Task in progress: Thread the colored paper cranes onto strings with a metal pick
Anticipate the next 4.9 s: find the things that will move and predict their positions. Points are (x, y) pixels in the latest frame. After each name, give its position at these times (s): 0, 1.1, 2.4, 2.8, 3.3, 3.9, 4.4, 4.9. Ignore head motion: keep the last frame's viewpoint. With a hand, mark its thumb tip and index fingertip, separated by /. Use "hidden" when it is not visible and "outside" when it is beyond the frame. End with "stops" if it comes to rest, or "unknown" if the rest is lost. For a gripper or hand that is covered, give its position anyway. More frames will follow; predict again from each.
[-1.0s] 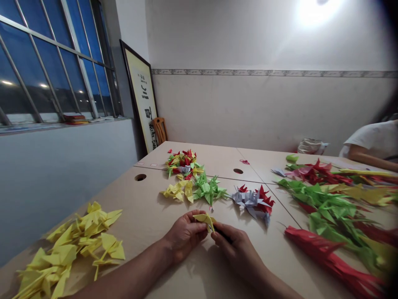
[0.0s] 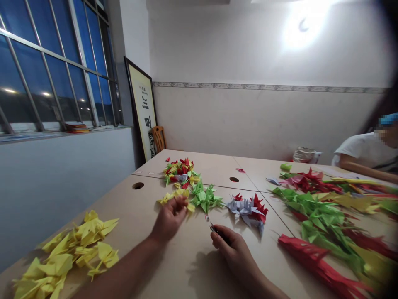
metal pick: (213, 228) outside (211, 244) (225, 231) hidden hidden (208, 241) (207, 242)
yellow paper crane: hidden hidden (160, 204) (208, 234) (198, 224) (200, 227) (197, 225) (201, 234)
left hand: (188, 207)/(186, 199) (115, 205)/(118, 200) (153, 205)/(159, 200) (203, 226)/(204, 219) (201, 223)/(198, 221) (202, 224)/(199, 222) (194, 228)/(198, 217) (199, 240)/(208, 232)
right hand: (212, 233)/(210, 238) outside (204, 247)/(200, 248) (215, 231)/(216, 239) (210, 235)/(206, 230) (207, 237)/(200, 236) (207, 247)/(202, 240) (206, 246)/(198, 239)

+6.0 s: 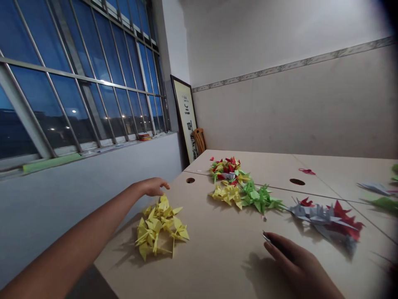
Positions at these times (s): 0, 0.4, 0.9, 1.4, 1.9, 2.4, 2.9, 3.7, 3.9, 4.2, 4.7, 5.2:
metal pick: (267, 238) (267, 240) (279, 227) (276, 229) (276, 228) (276, 230) (276, 232) (272, 233) (269, 231) (267, 232) (269, 236) (267, 239)
yellow paper crane: (163, 203) (166, 198) (261, 213) (264, 223) (262, 221) (255, 214) (264, 220) (264, 221) (248, 204) (224, 178) hidden hidden
left hand: (162, 195)/(170, 190) (166, 192)/(170, 190) (263, 216)/(263, 213) (266, 221)/(266, 220) (267, 223)/(266, 212) (260, 217)/(259, 214) (264, 221)/(258, 215) (265, 222)/(259, 217) (251, 204)/(244, 197) (224, 179)/(223, 176) (190, 184)/(194, 181) (167, 205)/(175, 207)
right hand: (267, 244)/(262, 235) (268, 243)/(262, 235) (278, 230)/(270, 229) (275, 231)/(266, 225) (275, 232)/(267, 228) (276, 228)/(268, 225) (273, 233)/(263, 229) (269, 233)/(261, 227) (269, 235)/(262, 229) (268, 237)/(261, 232) (266, 240)/(261, 233) (266, 243)/(262, 235)

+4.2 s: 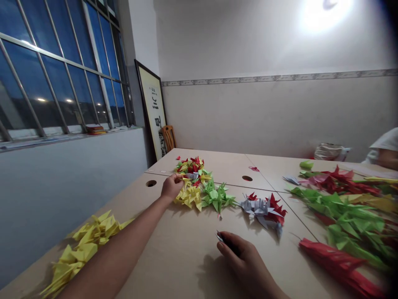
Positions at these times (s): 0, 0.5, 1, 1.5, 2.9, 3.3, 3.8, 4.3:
metal pick: (220, 238) (222, 241) (220, 245) (222, 239) hidden (228, 232) (226, 237) (225, 234)
yellow paper crane: hidden hidden (112, 227) (165, 198) (222, 236) (216, 222) (218, 229) (217, 223)
left hand: (185, 183)/(184, 179) (144, 192)/(150, 188) (109, 224)/(122, 225) (163, 197)/(167, 189) (229, 240)/(228, 225) (215, 224)/(211, 212) (222, 234)/(219, 223) (220, 229)/(217, 222)
right hand: (220, 243)/(215, 238) (219, 247)/(215, 239) (218, 251)/(216, 241) (222, 244)/(217, 237) (229, 234)/(224, 229) (227, 236)/(223, 231) (225, 240)/(219, 230) (224, 237)/(218, 232)

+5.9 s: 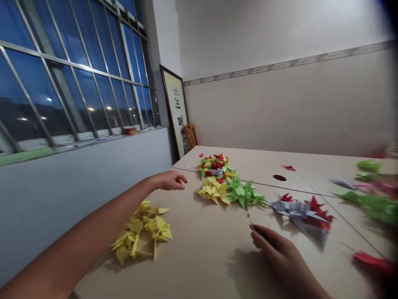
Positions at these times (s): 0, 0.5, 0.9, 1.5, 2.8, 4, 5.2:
metal pick: (254, 228) (250, 228) (251, 227) (258, 221) hidden hidden (249, 230)
yellow paper crane: (159, 211) (157, 211) (189, 212) (247, 214) (254, 225) (243, 213) hidden
left hand: (183, 188)/(186, 183) (157, 208)/(161, 210) unknown
right hand: (251, 233)/(247, 227) (252, 233)/(247, 228) (251, 230)/(246, 230) (257, 225)/(251, 219) (259, 226)/(258, 227) (252, 227)/(247, 234) (251, 235)/(244, 231)

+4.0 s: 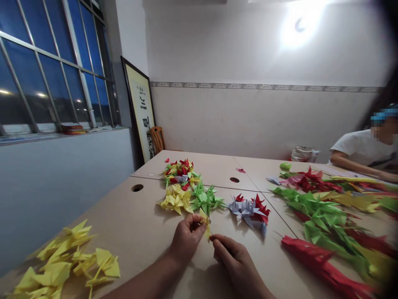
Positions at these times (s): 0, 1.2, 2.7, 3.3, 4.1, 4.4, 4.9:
yellow paper crane: (107, 264) (108, 264) (204, 228) (204, 227) (174, 191) hidden hidden
left hand: (206, 221)/(204, 220) (107, 249)/(121, 251) (208, 233)/(207, 231) (207, 231)/(207, 234) (173, 186)/(171, 188) (163, 187)/(161, 184) (78, 237)/(90, 232)
right hand: (214, 240)/(210, 248) (213, 249)/(207, 245) (214, 243)/(209, 240) (214, 245)/(209, 245) (212, 244)/(207, 242) (213, 246)/(207, 241) (212, 251)/(209, 241)

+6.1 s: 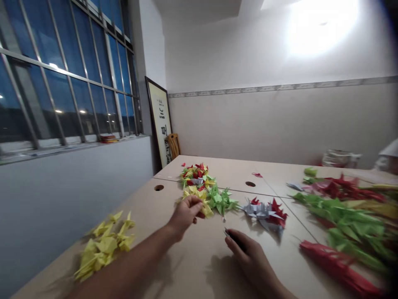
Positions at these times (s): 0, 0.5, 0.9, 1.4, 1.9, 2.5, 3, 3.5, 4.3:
yellow paper crane: (199, 211) (219, 219) (218, 218) (224, 228) (212, 215) hidden hidden hidden hidden
yellow paper crane: hidden (133, 218) (133, 218) (133, 218) (133, 218) hidden hidden (137, 218) (222, 225)
left hand: (201, 204)/(199, 203) (216, 213)/(211, 213) (219, 216)/(213, 210) (222, 227)/(222, 221) (210, 213)/(207, 207) (176, 188)/(176, 183) (129, 217)/(136, 214) (137, 216)/(137, 219) (225, 228)/(226, 228)

